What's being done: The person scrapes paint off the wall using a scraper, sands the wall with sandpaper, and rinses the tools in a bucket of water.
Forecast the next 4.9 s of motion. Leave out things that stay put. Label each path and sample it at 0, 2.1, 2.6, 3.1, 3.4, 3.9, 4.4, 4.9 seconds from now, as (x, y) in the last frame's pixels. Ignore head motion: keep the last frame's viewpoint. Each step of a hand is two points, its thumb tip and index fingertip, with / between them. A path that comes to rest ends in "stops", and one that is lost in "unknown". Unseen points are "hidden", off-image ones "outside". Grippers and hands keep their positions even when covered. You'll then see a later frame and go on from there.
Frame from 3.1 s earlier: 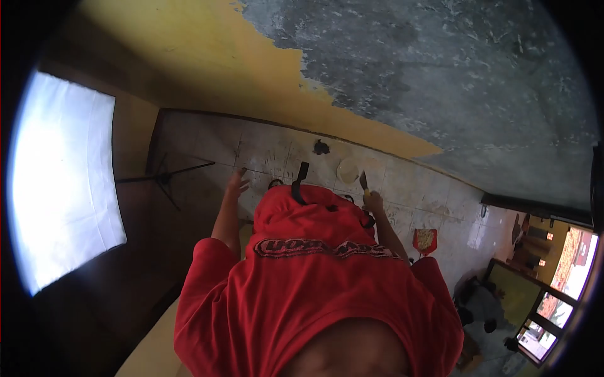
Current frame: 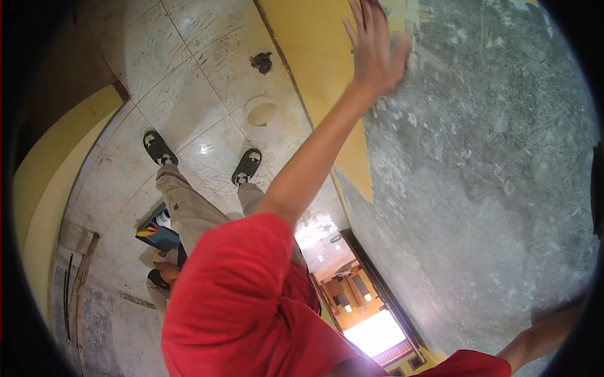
folded dark red sandpaper: hidden hidden hidden (370, 54) outside outside (398, 2) (357, 7)

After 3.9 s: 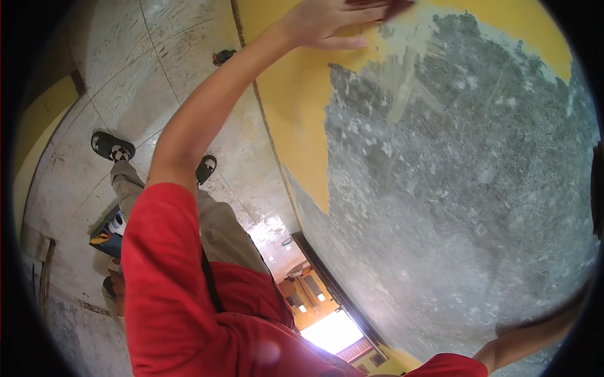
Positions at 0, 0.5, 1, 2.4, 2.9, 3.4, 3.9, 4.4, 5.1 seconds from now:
folded dark red sandpaper: (389, 8) (410, 28) (357, 22) (384, 50) (396, 30) (375, 39) (356, 49) (360, 59) (368, 46)
left hand: (368, 46)/(392, 11) (434, 94)/(426, 33) (386, 70)/(366, 20) (411, 92)/(395, 45) (411, 95)/(400, 51) unknown

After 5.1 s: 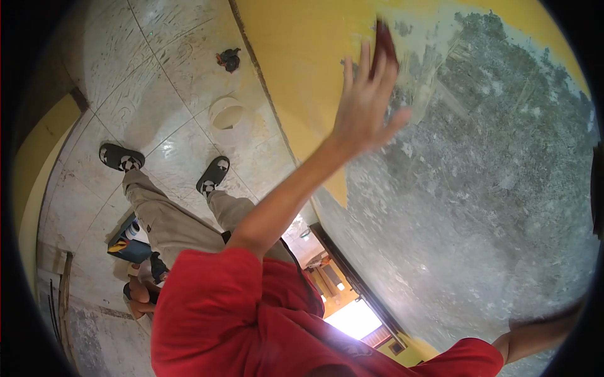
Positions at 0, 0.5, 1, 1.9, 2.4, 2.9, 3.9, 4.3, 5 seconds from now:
folded dark red sandpaper: (384, 44) (330, 44) (366, 52) (375, 36) (198, 230) (138, 350) hidden (83, 206) (126, 155)
yellow-handled paint scraper: hidden hidden hidden hidden hidden hidden (228, 240) (199, 164) (224, 77)
left hand: (417, 98)/(391, 39) (335, 61)/(331, 43) (399, 110)/(372, 51) (408, 100)/(388, 41) unknown

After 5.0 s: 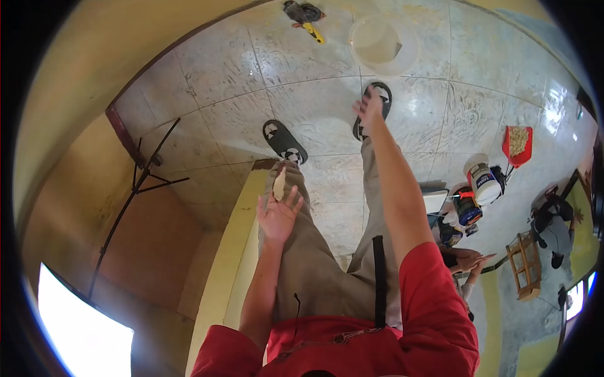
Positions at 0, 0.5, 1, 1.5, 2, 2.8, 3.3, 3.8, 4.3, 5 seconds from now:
folded dark red sandpaper: (279, 184) (287, 157) (318, 218) (483, 248) (540, 176) (531, 168) (548, 175) (567, 185) (498, 225) (541, 239)
translucent white plastic bucket: (381, 42) (380, 43) (402, 118) (459, 243) (494, 277) (516, 253) (528, 265) (564, 254) (529, 256) (527, 317)
left hand: (259, 197)/(276, 182) (265, 170)/(284, 156) (259, 252)/(300, 218) (500, 255)/(491, 225) (545, 188)/(525, 136) (480, 217)/(508, 158) (508, 227)/(495, 150) (549, 251)/(576, 169) (483, 283)/(465, 206) (568, 235)/(553, 200)
right hand: (369, 86)/(368, 90) (392, 70)/(393, 69) (426, 174)/(427, 163) (474, 314)/(478, 284) (494, 359)/(503, 327) (502, 343)/(502, 318) (507, 345)/(505, 333) (540, 352)/(549, 315) (522, 340)/(519, 322) outside/(517, 354)

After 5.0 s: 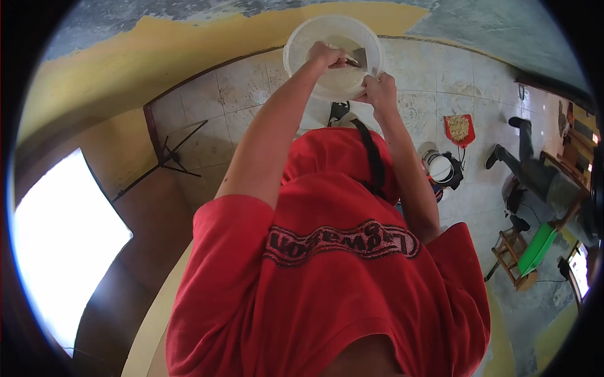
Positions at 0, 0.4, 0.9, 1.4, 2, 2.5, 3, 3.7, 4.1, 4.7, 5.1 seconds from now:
folded dark red sandpaper: (349, 60) (347, 59) hidden hidden hidden (329, 55) (328, 64) (330, 64) (331, 65) (335, 60) (336, 64)
translucent white plastic bucket: (334, 57) (331, 58) (334, 58) (334, 62) (327, 61) (324, 65) (325, 70) (324, 75) (325, 75) (330, 71) (329, 66)
left hand: (343, 49)/(341, 51) (343, 57)/(340, 55) (330, 51)/(330, 49) (339, 51)/(339, 52) (329, 48)/(332, 49) (314, 49)/(328, 48) (324, 59)/(331, 58) (323, 61)/(322, 62) (321, 57)/(332, 59) (328, 49)/(334, 58) (346, 82)/(340, 59)
right hand: (365, 79)/(364, 78) (363, 78)/(360, 78) (363, 81)/(364, 81) (364, 84)/(365, 87) (355, 80)/(356, 80) (353, 82)/(354, 82) (355, 87)/(356, 86) (356, 91)/(354, 89) (355, 89)/(357, 91) (358, 86)/(359, 88) (357, 84)/(360, 84)

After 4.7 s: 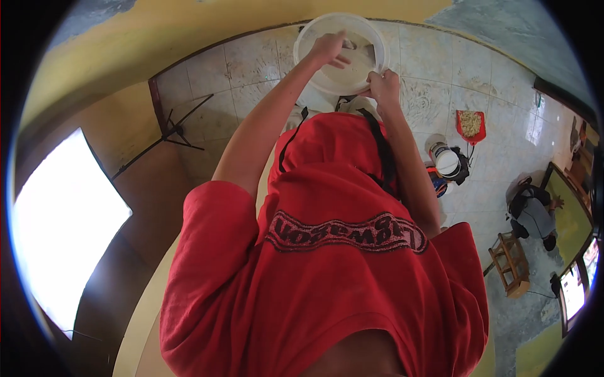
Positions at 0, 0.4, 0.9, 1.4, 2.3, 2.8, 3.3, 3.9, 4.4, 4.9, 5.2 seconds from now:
folded dark red sandpaper: (347, 43) (348, 47) (335, 49) (344, 51) (337, 26) (340, 31) (344, 36) (264, 55) (277, 76) (289, 71) (292, 71)
translucent white plastic bucket: (341, 55) (341, 48) (344, 53) (351, 56) (349, 60) (348, 60) (349, 62) (361, 51) (370, 55) stops
left hand: (341, 31)/(347, 41) (357, 67)/(353, 42) (349, 70)/(337, 49) (342, 66)/(346, 51) (335, 30)/(337, 30) (336, 39)/(330, 38) (347, 45)/(343, 45) (257, 56)/(265, 54) (268, 79)/(277, 77) (278, 76)/(289, 72) (282, 74)/(293, 72)
right hand: (370, 74)/(372, 75) (370, 70)/(373, 71) (372, 74)/(375, 76) (375, 76)/(377, 79) (374, 73)/(375, 74) (372, 77)/(375, 77) (373, 77)/(375, 76) (374, 67)/(376, 68) (375, 69)/(379, 69) (335, 87)/(339, 88) (314, 60)/(315, 58)

